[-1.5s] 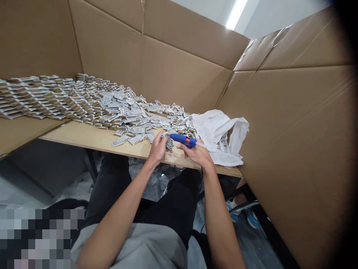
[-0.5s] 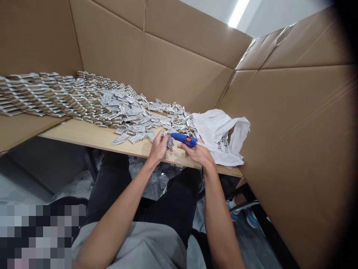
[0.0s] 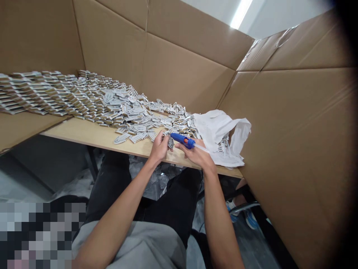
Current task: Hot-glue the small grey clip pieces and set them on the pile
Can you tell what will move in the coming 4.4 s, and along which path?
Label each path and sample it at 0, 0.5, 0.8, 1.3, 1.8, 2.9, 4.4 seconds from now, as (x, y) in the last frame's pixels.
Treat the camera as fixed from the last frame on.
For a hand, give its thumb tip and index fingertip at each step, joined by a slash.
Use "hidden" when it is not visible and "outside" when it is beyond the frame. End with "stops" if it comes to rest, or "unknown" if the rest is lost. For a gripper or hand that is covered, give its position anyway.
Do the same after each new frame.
blue hot glue gun: (183, 140) (193, 133) (209, 131) (205, 131) (186, 138) (187, 138) (203, 135)
left hand: (171, 135)/(169, 138) (172, 136)/(170, 139) (171, 142)/(168, 146) (163, 121)/(160, 119) (162, 142)/(161, 137) (172, 138)/(170, 138) (177, 134)/(173, 136)
right hand: (177, 144)/(183, 150) (184, 134)/(188, 140) (200, 130)/(202, 141) (198, 130)/(200, 140) (183, 144)/(185, 143) (183, 144)/(183, 143) (199, 137)/(197, 139)

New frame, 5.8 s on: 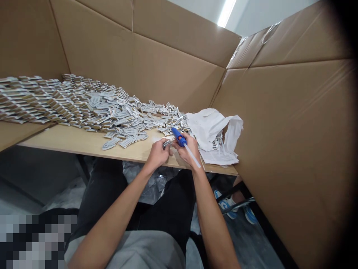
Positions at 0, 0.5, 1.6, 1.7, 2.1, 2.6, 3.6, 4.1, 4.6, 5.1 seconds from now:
blue hot glue gun: (179, 137) (179, 137) (178, 140) (179, 140) (179, 140) (177, 140) (181, 140) (179, 140) (177, 140) (168, 142)
small grey clip piece: (168, 143) (165, 141) (161, 137) (162, 137) (162, 137) (161, 137) (163, 141) (163, 141) (163, 141) (157, 138)
left hand: (171, 145)/(174, 145) (171, 141)/(167, 142) (171, 141)/(165, 137) (171, 141)/(165, 137) (171, 142)/(165, 138) (170, 141)/(165, 137) (166, 136)/(161, 141) (165, 137)/(161, 141) (165, 137)/(160, 141) (160, 137)/(156, 140)
right hand: (176, 144)/(177, 142) (175, 139)/(178, 140) (174, 144)/(180, 152) (174, 144)/(180, 152) (174, 143)/(178, 151) (173, 144)/(177, 151) (176, 143)/(181, 151) (173, 143)/(182, 152) (172, 144)/(180, 152) (165, 145)/(171, 147)

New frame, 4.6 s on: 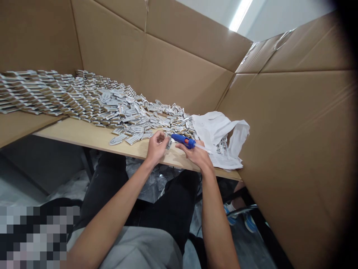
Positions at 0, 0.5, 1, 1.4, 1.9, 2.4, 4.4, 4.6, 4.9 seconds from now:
blue hot glue gun: (183, 140) (173, 142) (200, 132) (193, 138) (190, 141) (183, 137) (191, 133) (188, 134) (184, 137)
small grey clip piece: (168, 140) (163, 137) (147, 109) hidden hidden hidden hidden hidden hidden
small grey clip piece: hidden hidden hidden hidden hidden (176, 139) (171, 132) (173, 134) (172, 137)
left hand: (170, 137)/(166, 140) (166, 136)/(162, 139) (152, 115)/(150, 118) (166, 131)/(163, 129) (168, 140)/(166, 141) (175, 130)/(177, 133) (178, 136)/(176, 129) (181, 142)/(178, 134) (181, 142)/(178, 138)
right hand: (177, 144)/(185, 152) (171, 144)/(176, 146) (191, 133)/(197, 142) (190, 142)/(191, 143) (190, 148)/(190, 145) (180, 146)/(180, 141) (184, 135)/(183, 135) (181, 138)/(183, 136) (178, 139)/(183, 138)

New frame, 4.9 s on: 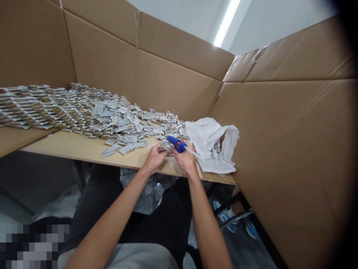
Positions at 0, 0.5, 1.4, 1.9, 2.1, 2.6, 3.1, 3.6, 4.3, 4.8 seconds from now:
blue hot glue gun: (177, 144) (172, 145) (174, 144) (177, 149) (178, 148) (178, 149) (178, 149) (178, 149) (178, 149) (171, 151)
right hand: (171, 147)/(176, 145) (172, 149)/(172, 145) (172, 146)/(174, 146) (173, 154)/(175, 156) (174, 152)/(177, 156) (173, 154)/(177, 157) (173, 153)/(178, 156) (174, 153)/(178, 155) (173, 153)/(179, 156) (170, 155)/(172, 157)

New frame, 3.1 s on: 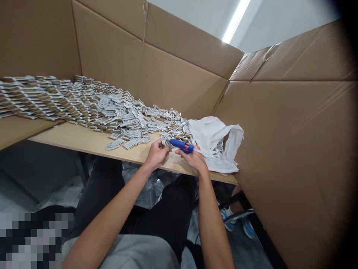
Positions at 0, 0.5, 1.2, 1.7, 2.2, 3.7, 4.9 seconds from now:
blue hot glue gun: (182, 146) (182, 146) (181, 145) (174, 148) (192, 140) (185, 146) (179, 147)
small grey clip piece: (166, 140) (165, 139) (166, 139) (165, 139) (172, 144) (168, 148) (167, 146)
left hand: (173, 145)/(169, 145) (173, 145)/(169, 144) (174, 146)/(170, 144) (172, 147)/(170, 145) (178, 150)/(176, 147) (171, 142)/(166, 147) (168, 142)/(165, 147)
right hand: (177, 150)/(181, 153) (177, 149)/(181, 151) (176, 150)/(182, 153) (174, 152)/(176, 153) (182, 139)/(182, 143) (180, 148)/(183, 155) (172, 150)/(177, 154)

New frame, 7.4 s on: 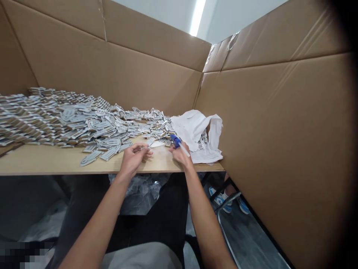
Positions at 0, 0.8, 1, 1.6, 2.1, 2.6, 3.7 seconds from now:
blue hot glue gun: (176, 140) (161, 139) (157, 143) (166, 140) (165, 146) (172, 140) (163, 142)
right hand: (171, 149)/(172, 149) (158, 145)/(159, 147) (153, 148)/(155, 150) (160, 147)/(161, 147) (164, 156)/(164, 154) (169, 148)/(168, 145) (157, 145)/(160, 148)

